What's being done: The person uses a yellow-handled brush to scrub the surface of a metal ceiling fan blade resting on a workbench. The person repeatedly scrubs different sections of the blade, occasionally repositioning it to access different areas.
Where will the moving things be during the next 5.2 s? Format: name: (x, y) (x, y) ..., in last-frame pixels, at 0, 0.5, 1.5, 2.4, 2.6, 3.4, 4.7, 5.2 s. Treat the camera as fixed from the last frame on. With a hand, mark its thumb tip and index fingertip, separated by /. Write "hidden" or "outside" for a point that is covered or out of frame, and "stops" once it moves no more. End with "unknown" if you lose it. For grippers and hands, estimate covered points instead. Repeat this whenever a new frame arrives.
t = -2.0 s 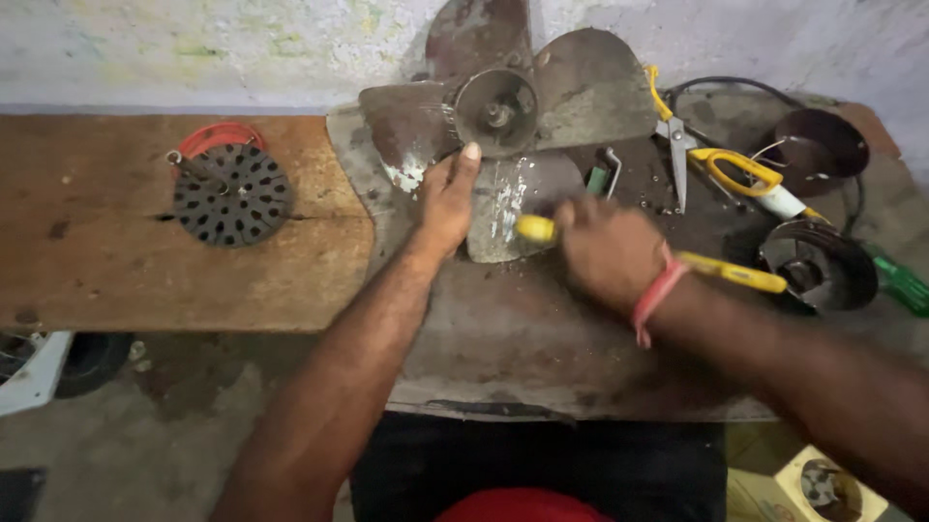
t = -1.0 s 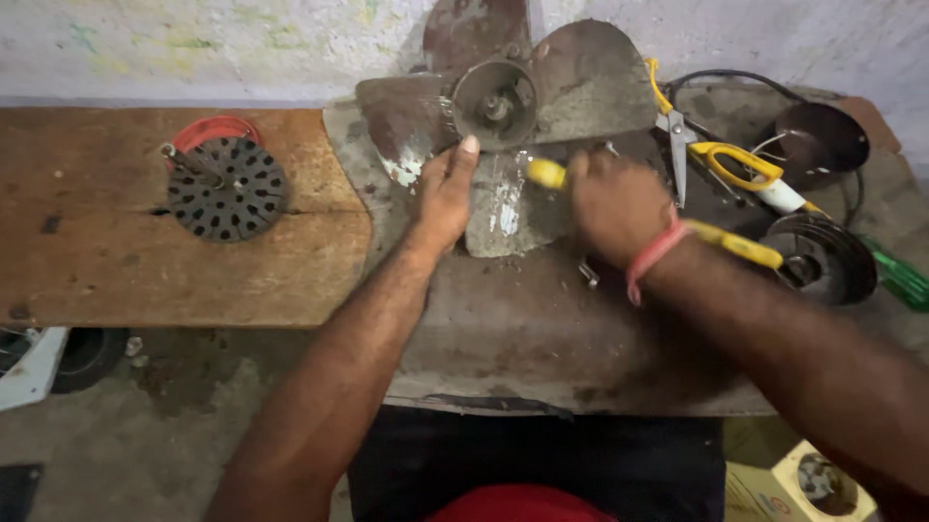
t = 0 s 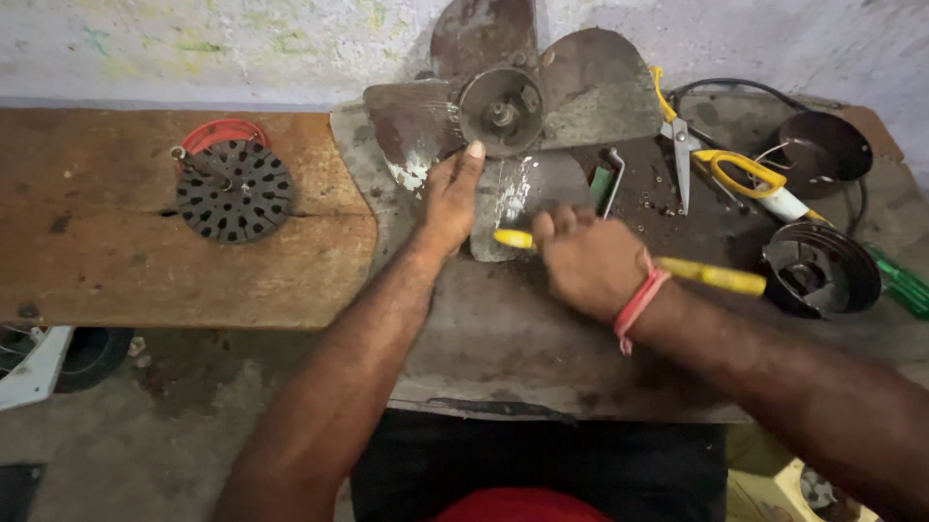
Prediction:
yellow-handled scissors: (624, 260) (642, 217) (628, 215) (621, 252) (628, 231) (620, 255) (472, 139) (430, 224)
dirty four-bladed metal fan: (501, 115) (502, 115) (503, 110) (502, 115) (504, 116) (499, 109) (530, 112) (510, 111)
left hand: (475, 149)/(496, 155) (478, 151)/(496, 163) (476, 151)/(492, 167) (474, 148)/(493, 168) (479, 148)/(493, 171) (470, 146)/(489, 161) (475, 189)/(455, 131) (478, 216)/(469, 199)
right hand: (559, 246)/(558, 228) (577, 199)/(580, 182) (565, 209)/(567, 191) (564, 229)/(564, 212) (566, 206)/(567, 189) (555, 238)/(553, 218) (642, 126)/(653, 119) (589, 191)/(604, 178)

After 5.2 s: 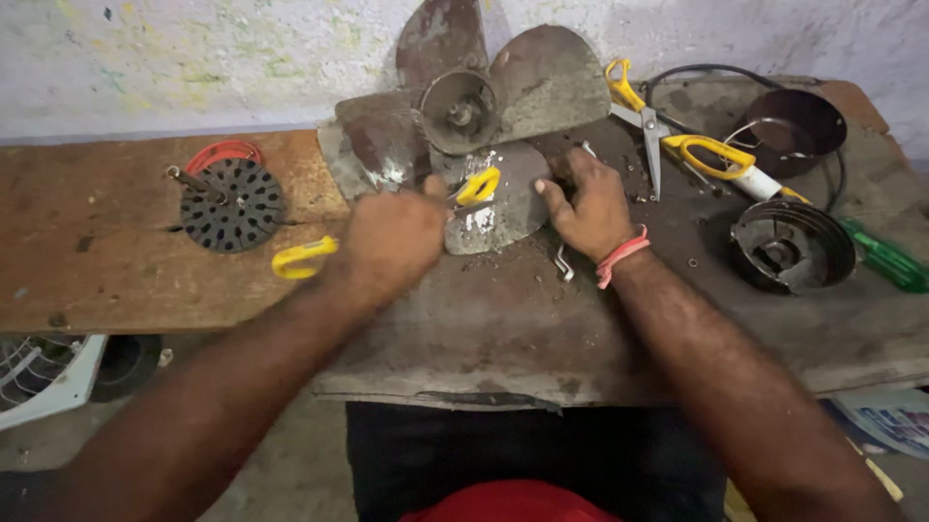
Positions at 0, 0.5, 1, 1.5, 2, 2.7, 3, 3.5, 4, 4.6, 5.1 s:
yellow-handled scissors: (392, 223) (404, 223) (411, 209) (394, 196) (403, 215) (392, 185) (411, 224) (385, 186) (394, 199) (387, 186) (397, 209)
left hand: (436, 213)/(428, 199) (457, 214)/(446, 201) (455, 191)/(450, 179) (466, 186)/(458, 169) (453, 202)/(450, 191) (462, 177)/(452, 168) (468, 225)/(463, 212) (459, 185)/(449, 177) (457, 203)/(454, 195) (458, 182)/(452, 178) (459, 209)/(452, 201)

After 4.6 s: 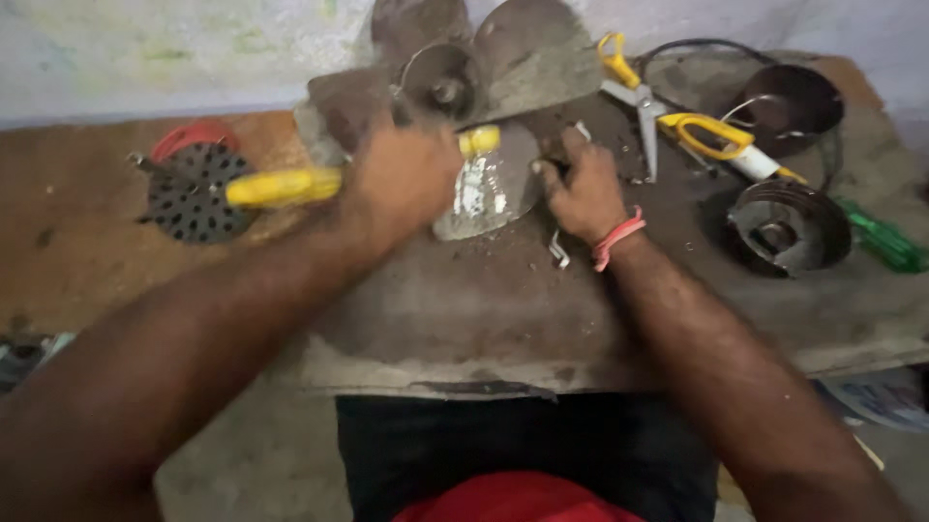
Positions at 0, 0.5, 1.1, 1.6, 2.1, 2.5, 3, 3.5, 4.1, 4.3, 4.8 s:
yellow-handled scissors: (372, 168) (383, 193) (387, 197) (380, 169) (378, 194) (392, 203) (378, 168) (367, 161) (375, 188) (373, 179) (363, 163)
left hand: (447, 163)/(441, 159) (448, 192)/(441, 183) (454, 194)/(447, 189) (457, 184)/(447, 184) (448, 198)/(440, 194) (454, 210)/(444, 209) (454, 184)/(442, 180) (446, 176)/(433, 174) (455, 201)/(434, 200) (452, 190)/(437, 191) (449, 171)/(429, 169)

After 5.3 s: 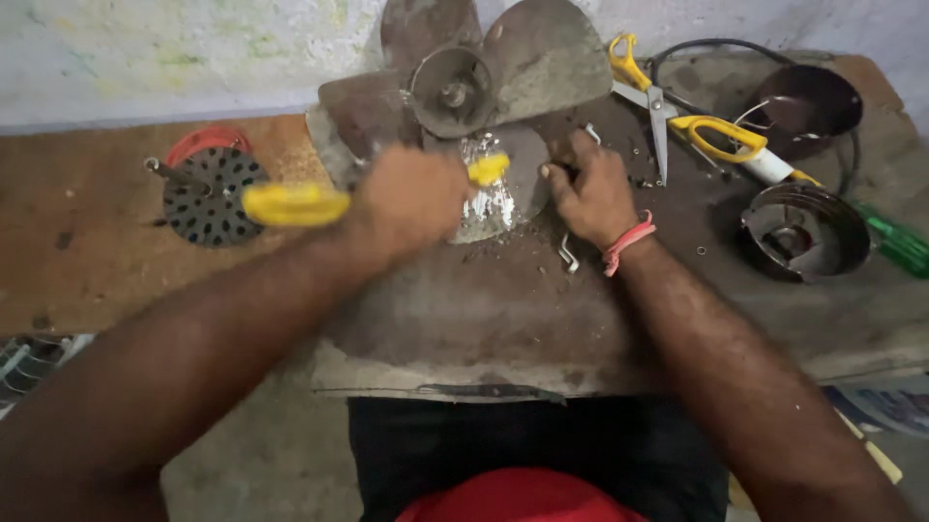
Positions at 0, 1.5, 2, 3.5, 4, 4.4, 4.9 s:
yellow-handled scissors: (382, 188) (381, 174) (380, 222) (380, 214) (402, 227) (393, 200) (416, 221)
left hand: (468, 193)/(444, 195) (456, 197)/(439, 194) (463, 222)/(435, 216) (449, 216)/(443, 217) (485, 233)/(458, 223) (483, 196)/(448, 194) (498, 227)/(473, 223)

